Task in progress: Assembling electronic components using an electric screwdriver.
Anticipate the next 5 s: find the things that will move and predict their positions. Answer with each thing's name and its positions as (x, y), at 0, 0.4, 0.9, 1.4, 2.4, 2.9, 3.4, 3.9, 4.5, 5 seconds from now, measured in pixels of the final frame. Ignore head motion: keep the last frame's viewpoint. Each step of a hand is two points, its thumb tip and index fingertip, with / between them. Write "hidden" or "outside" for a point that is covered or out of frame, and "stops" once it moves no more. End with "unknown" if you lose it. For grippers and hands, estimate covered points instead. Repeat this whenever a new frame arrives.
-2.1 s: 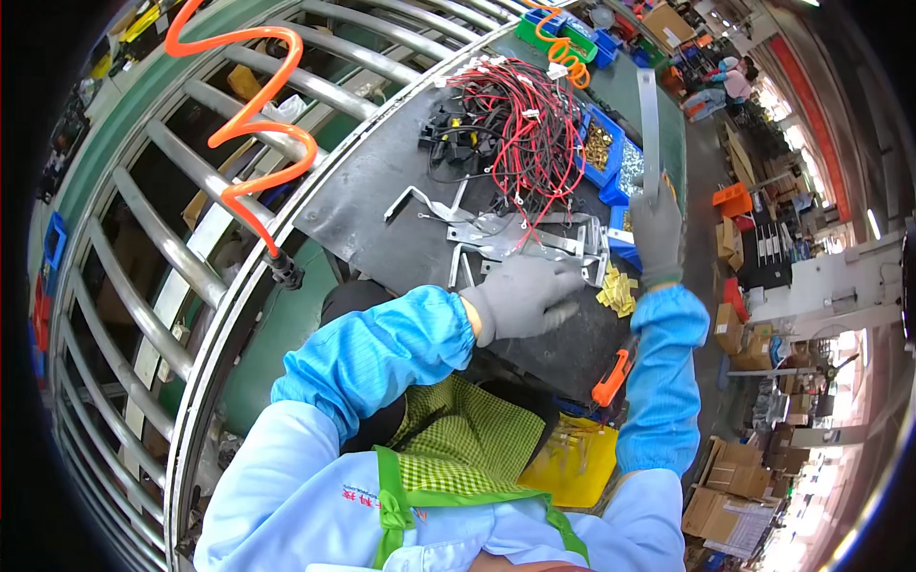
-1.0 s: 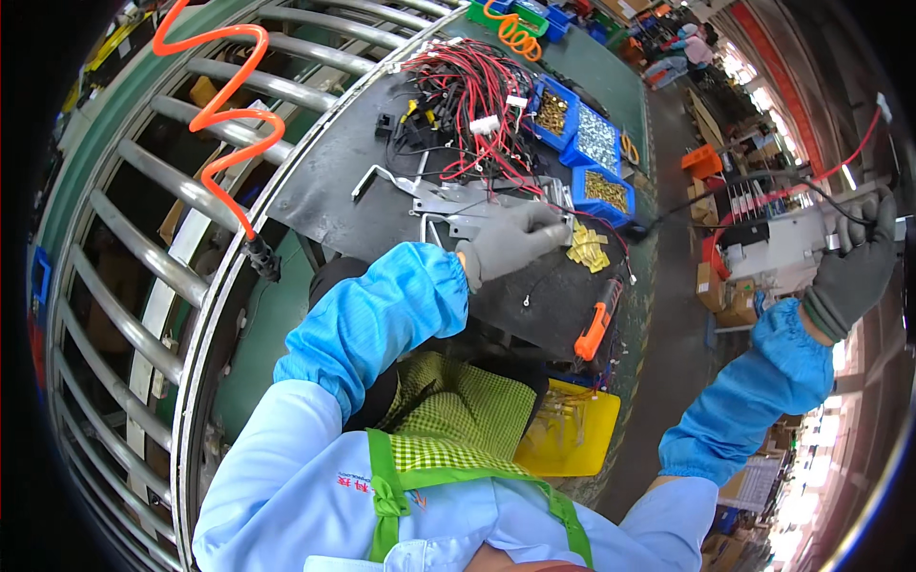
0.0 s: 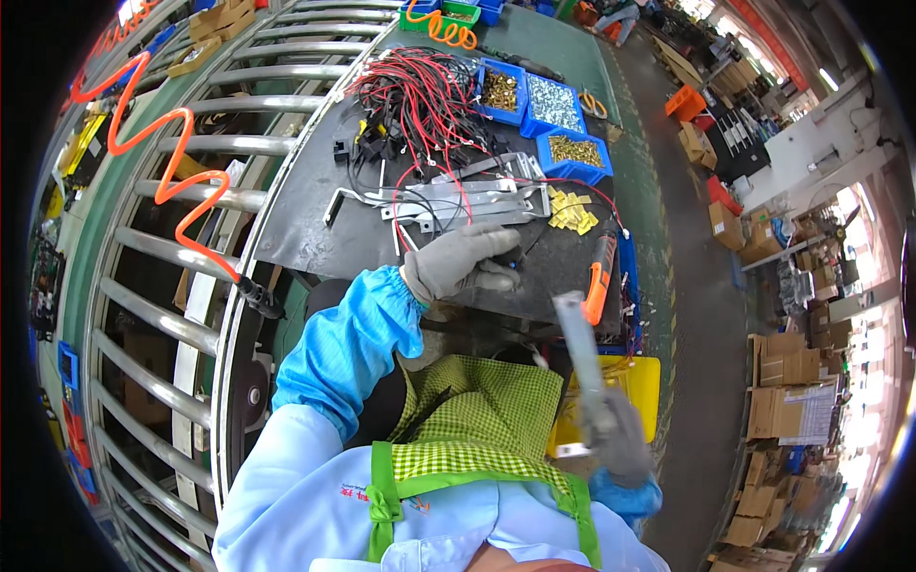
bent silver metal bracket: (590, 380) (523, 333) (527, 344) (530, 291) (506, 251) (528, 274) (536, 296) (537, 297) (532, 286) (531, 278)
black sensor with red and black wires: (524, 262) (517, 248) (512, 254) (532, 293) (501, 259) (518, 288) (519, 304) (525, 302) (522, 292) (523, 283)
left hand: (509, 234)/(520, 240) (496, 231)/(517, 235) (510, 244)/(524, 241) (533, 308)/(534, 300) (514, 255)/(517, 246) (520, 303)/(526, 278) (519, 319)/(530, 300) (526, 303)/(535, 297) (529, 297)/(536, 288) (531, 289)/(536, 281)
right hand: (593, 405)/(586, 405) (525, 363)/(509, 367) (532, 368)/(521, 379) (521, 320)/(514, 317) (593, 208)/(592, 196) (535, 296)/(534, 278) (540, 304)/(532, 287) (543, 304)/(534, 286) (595, 156)/(590, 147) (596, 151)/(591, 145)

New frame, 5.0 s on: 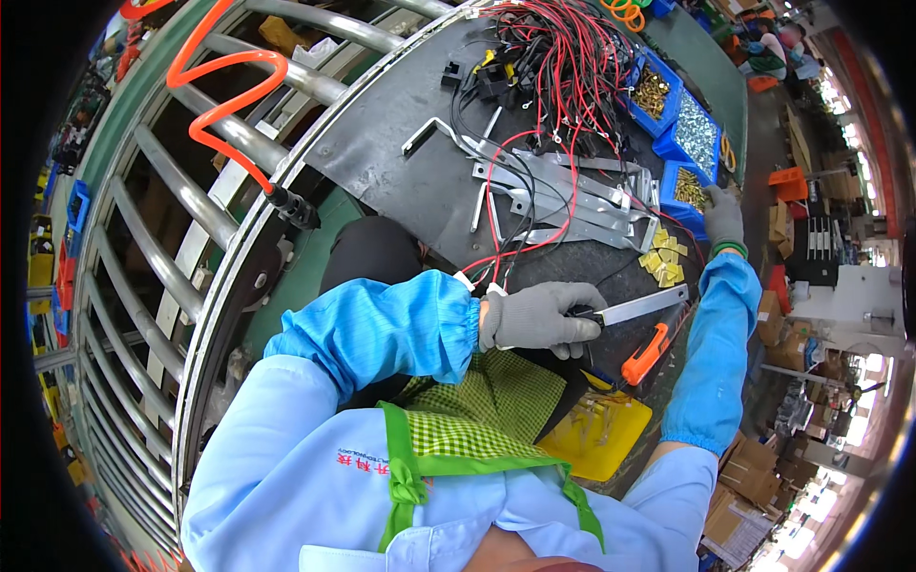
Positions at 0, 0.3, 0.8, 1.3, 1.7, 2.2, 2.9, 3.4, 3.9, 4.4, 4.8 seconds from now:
bent silver metal bracket: (601, 317) (601, 314) (603, 272) (615, 324) (606, 329) (595, 294) (597, 313) (598, 314) (593, 328) (609, 334) (602, 302)
black sensor with red and black wires: (590, 319) (592, 314) (592, 278) (584, 325) (585, 328) (583, 298) (585, 314) (583, 317) (579, 328) (604, 328) (598, 296)
orange electric screwdriver: (650, 350) (650, 350) (650, 350) (650, 350) (650, 350) (653, 365) (686, 496) (669, 497) (676, 482) (723, 417) (630, 400)
small brass screw: hidden hidden (670, 316) (596, 328) (592, 333) (587, 294) (595, 315) (593, 320) (586, 332) hidden hidden
left hand: (597, 331)/(603, 322) (596, 326)/(600, 316) (596, 288)/(603, 270) (585, 349)/(601, 307) (585, 344)/(600, 310) (587, 299)/(591, 291) (592, 322)/(593, 311) (592, 330)/(593, 312) (585, 341)/(587, 327) (605, 340)/(604, 326) (605, 302)/(600, 285)
right hand: (708, 203)/(706, 193) (717, 193)/(717, 179) (682, 310)/(675, 296) (578, 343)/(606, 317) (591, 346)/(637, 329) (664, 342)/(668, 327) (664, 548)/(751, 493) (616, 534)/(735, 470) (633, 515)/(709, 433) (740, 429)/(766, 386) (635, 391)/(636, 370)

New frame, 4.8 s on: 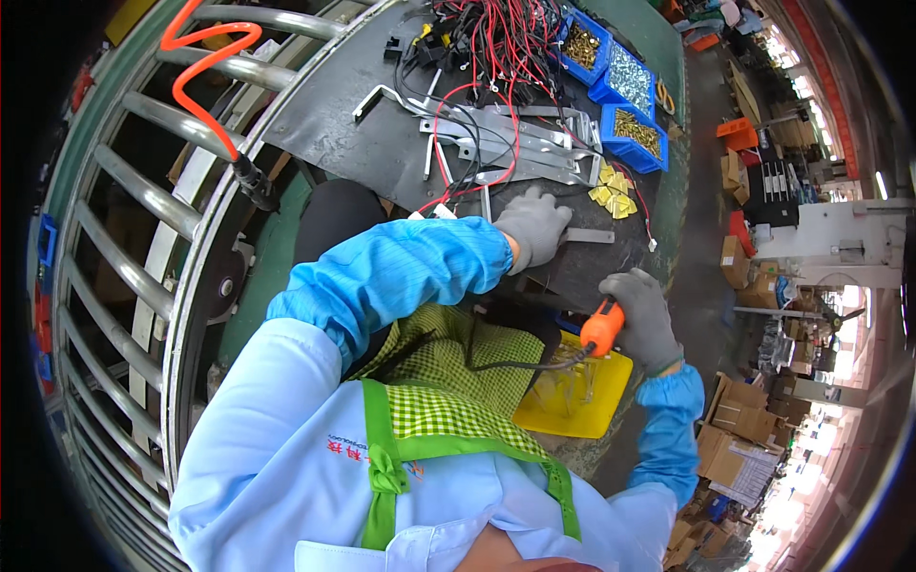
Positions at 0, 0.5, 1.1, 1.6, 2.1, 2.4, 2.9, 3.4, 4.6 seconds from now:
orange electric screwdriver: (605, 323) (610, 278) stops
bent silver metal bracket: hidden hidden (617, 143) (629, 133) (825, 205) (855, 341) (662, 364) (595, 309) (592, 355)
black sensor with red and black wires: hidden hidden hidden hidden (693, 232) (687, 300) hidden hidden hidden
left hand: (563, 238)/(555, 224) (537, 249)/(542, 212) (525, 237)/(533, 218) (564, 221)/(565, 195) (632, 231)/(638, 191) (607, 296)/(608, 280) (565, 187)/(560, 203) (562, 198)/(568, 179) (634, 337)/(660, 322)
right hand: (608, 315)/(605, 292) (622, 227)/(613, 199) (650, 174)/(651, 168) (624, 150)/(626, 141) (785, 241)/(778, 223) (824, 357)/(829, 344) (652, 386)/(645, 377) (556, 318)/(559, 318) (591, 344)/(581, 337)

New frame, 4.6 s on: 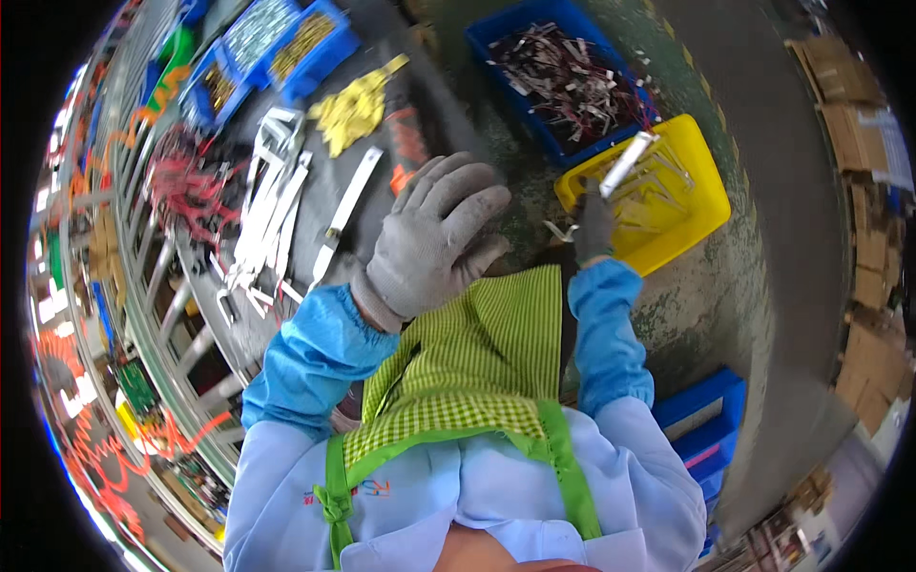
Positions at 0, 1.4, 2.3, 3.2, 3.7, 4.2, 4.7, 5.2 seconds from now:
bent silver metal bracket: (607, 189) (482, 238) hidden (687, 358) (418, 368) (408, 358) (388, 381) (381, 336)
black sensor with red and black wires: hidden hidden (544, 505) (425, 409) (330, 312) (322, 322) (322, 331) (367, 315)
left hand: (496, 241)/(506, 189) (460, 249)/(474, 216) (496, 354)/(478, 277) (363, 420)/(395, 382) (295, 305)/(331, 303) (295, 325)/(322, 309) (293, 333)/(321, 314) (362, 326)/(371, 298)
right hand: (592, 181)/(580, 180) (458, 250)/(463, 251) unknown

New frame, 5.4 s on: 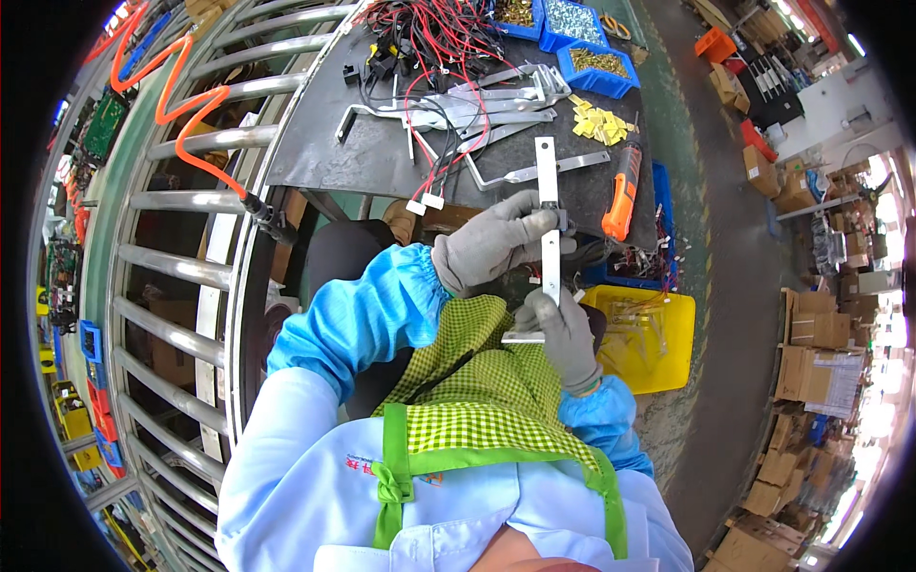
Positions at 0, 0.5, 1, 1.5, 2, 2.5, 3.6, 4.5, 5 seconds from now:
bent silver metal bracket: (550, 240) (531, 211) (531, 200) (521, 179) (530, 189) (543, 205) (540, 212) (531, 204) (527, 184)
black sensor with red and black wires: (557, 222) (530, 226) (529, 209) (520, 190) (527, 208) (524, 225) (534, 223) (525, 214) (520, 195)
small yellow pad: hidden hidden hidden hidden (535, 182) (531, 217) hidden hidden hidden
left hand: (548, 211)/(560, 203) (512, 211)/(546, 215) (530, 213)/(541, 201) (519, 191)/(524, 182) (524, 211)/(530, 183) (525, 235)/(533, 214) (534, 223)/(544, 215) (529, 217)/(536, 210) (524, 199)/(531, 186)
right hand: (540, 297)/(529, 298) (654, 207)/(651, 201) (600, 127)/(600, 117) (599, 125)/(601, 112) (546, 190)/(548, 179) (547, 220)/(532, 199) (633, 77)/(634, 60) (589, 66)/(588, 66) (603, 51)/(605, 40)

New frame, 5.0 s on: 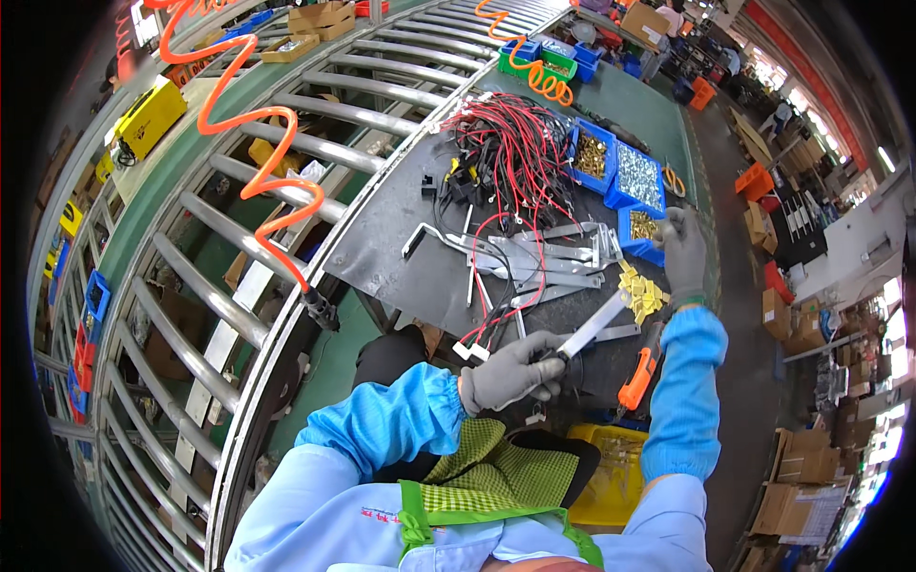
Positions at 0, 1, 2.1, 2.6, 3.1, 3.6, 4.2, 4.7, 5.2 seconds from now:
orange electric screwdriver: (640, 372) (640, 372) (720, 485) (681, 486) (655, 491) (651, 482) (674, 479) (690, 435) (670, 462)
bent silver metal bracket: (567, 350) (578, 377) (566, 350) (567, 359) (567, 364) (568, 370) (589, 395) (588, 400) (589, 403)
black sensor with red and black wires: (558, 359) (562, 385) (558, 358) (557, 368) (557, 371) (558, 379) (581, 402) (582, 407) (583, 410)
small brass screw: hidden (568, 386) (564, 356) (567, 365) (567, 371) (568, 379) hidden hidden hidden
left hand: (561, 365)/(570, 351) (562, 410)/(572, 370) (565, 364)/(567, 352) (568, 376)/(567, 362) (566, 381)/(566, 368) (566, 390)/(564, 377) (592, 409)/(591, 403) stops
right hand: (663, 224)/(668, 212) (550, 400)/(602, 382) (728, 514)/(766, 450) (677, 535)/(752, 446) (627, 536)/(679, 444) (626, 530)/(644, 438) (650, 513)/(693, 427) (670, 456)/(699, 385) (653, 497)/(683, 414)

